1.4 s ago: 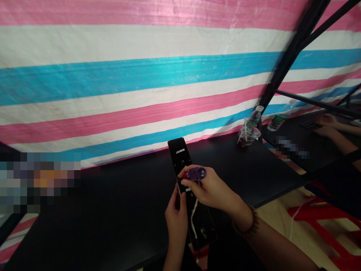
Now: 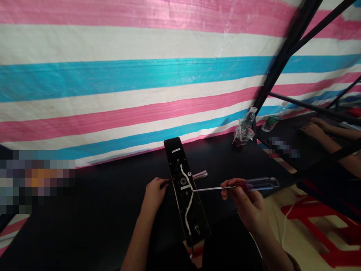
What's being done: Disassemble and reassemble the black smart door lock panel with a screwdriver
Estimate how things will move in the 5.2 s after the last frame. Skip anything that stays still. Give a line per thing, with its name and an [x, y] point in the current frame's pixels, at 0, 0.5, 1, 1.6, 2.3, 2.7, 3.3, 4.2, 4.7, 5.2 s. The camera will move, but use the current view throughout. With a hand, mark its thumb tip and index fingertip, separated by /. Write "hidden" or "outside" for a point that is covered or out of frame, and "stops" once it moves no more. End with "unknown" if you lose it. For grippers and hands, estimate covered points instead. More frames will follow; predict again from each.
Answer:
black smart door lock panel: [186, 189] [186, 189] [186, 189] [191, 187] [197, 182] stops
screwdriver with purple and red handle: [241, 185] [238, 186] [239, 187] [232, 188] [243, 185] [244, 184] [235, 189] [242, 186] [217, 172] [202, 165]
left hand: [167, 184]/[170, 182] [169, 182]/[171, 183] [173, 180]/[174, 174] [182, 188]/[176, 179] [172, 187]/[175, 182] [176, 189]/[178, 190] [180, 197]/[177, 196] [182, 189]/[177, 180] [192, 186]/[186, 179] [193, 187]/[184, 180]
right hand: [237, 188]/[231, 185] [233, 189]/[226, 186] [237, 188]/[231, 186] [229, 189]/[225, 187] [239, 186]/[235, 183] [242, 185]/[238, 182] [234, 190]/[227, 190] [219, 186]/[211, 188] [202, 173]/[195, 173] [192, 170]/[188, 174]

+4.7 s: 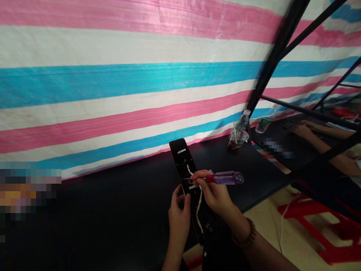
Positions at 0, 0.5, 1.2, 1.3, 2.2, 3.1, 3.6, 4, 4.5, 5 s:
black smart door lock panel: [193, 187] [194, 189] [188, 193] [188, 194] [188, 195] [186, 196] stops
screwdriver with purple and red handle: [214, 178] [199, 172] [194, 178] [190, 174] [186, 175] [220, 173] [245, 202] [232, 203] [240, 203] [263, 213]
left hand: [189, 194]/[183, 187] [190, 195]/[181, 187] [182, 202]/[177, 192] [181, 202]/[177, 192] [181, 201]/[176, 192] [178, 203]/[175, 193] [128, 200]/[128, 199] [163, 210]/[164, 210] [176, 221]/[176, 219] [175, 237]/[177, 226]
right hand: [199, 181]/[192, 180] [189, 178]/[184, 182] [180, 184]/[179, 185] [178, 183]/[178, 184] [172, 184]/[175, 181] [201, 175]/[196, 176] [233, 201]/[225, 202] [217, 205]/[210, 206] [225, 208]/[218, 210] [238, 221]/[227, 224]

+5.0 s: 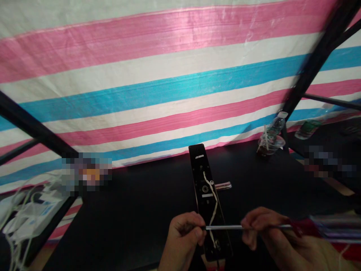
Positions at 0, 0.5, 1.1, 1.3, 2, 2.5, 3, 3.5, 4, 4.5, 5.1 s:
screwdriver with purple and red handle: [302, 227] [223, 133] [217, 136] [213, 130] [208, 130] [210, 126] [209, 125] [207, 128] [205, 127] [232, 128] [225, 166]
left hand: [201, 229]/[202, 221] [201, 202]/[196, 191] [201, 203]/[197, 191] [201, 203]/[197, 191] [202, 204]/[198, 192] [202, 204]/[198, 191] [202, 204]/[198, 191] [201, 204]/[198, 191] [202, 204]/[198, 192] [201, 205]/[198, 193] [187, 159]/[192, 159]
right hand: [268, 229]/[255, 230] [213, 133]/[211, 138] [210, 137]/[207, 141] [204, 134]/[206, 137] [201, 135]/[203, 137] [200, 133]/[206, 134] [201, 133]/[205, 131] [200, 134]/[202, 131] [200, 133]/[201, 132] [223, 130]/[223, 134] [226, 167]/[231, 172]

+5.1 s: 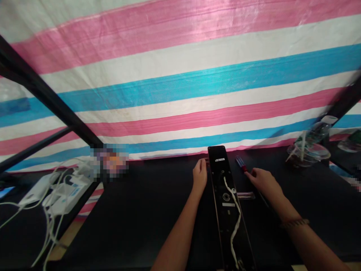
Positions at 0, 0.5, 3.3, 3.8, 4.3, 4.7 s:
left hand: [204, 159]/[209, 161] [206, 162]/[210, 175] stops
right hand: [246, 173]/[252, 179] [224, 152]/[217, 158] unknown

